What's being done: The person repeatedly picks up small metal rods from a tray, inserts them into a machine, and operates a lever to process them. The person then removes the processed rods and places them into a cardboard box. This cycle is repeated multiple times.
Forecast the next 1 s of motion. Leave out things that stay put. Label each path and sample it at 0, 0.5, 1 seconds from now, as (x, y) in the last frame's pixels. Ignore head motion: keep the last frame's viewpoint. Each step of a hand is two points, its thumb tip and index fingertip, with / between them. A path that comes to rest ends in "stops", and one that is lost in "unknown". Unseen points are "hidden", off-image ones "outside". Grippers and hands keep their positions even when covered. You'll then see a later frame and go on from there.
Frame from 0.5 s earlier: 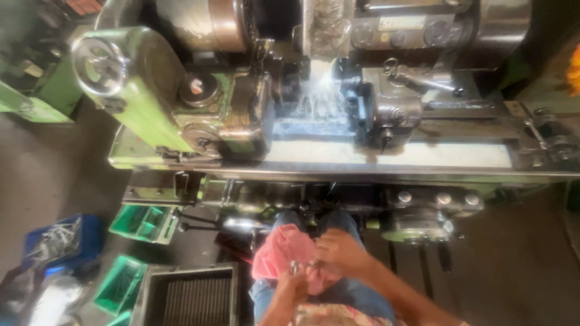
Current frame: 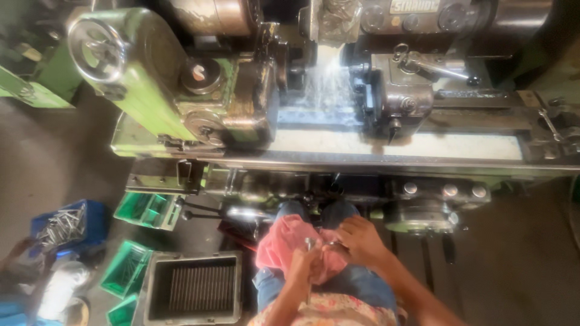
small metal rod with clamp: (309, 246) (303, 240) (311, 219)
small dark metal wrench: (334, 245) (330, 251) (333, 224)
left hand: (319, 242)/(316, 254) (313, 241)/(310, 249) (320, 220)/(318, 231)
right hand: (328, 250)/(341, 240) (333, 260)/(336, 245) (341, 225)/(343, 220)

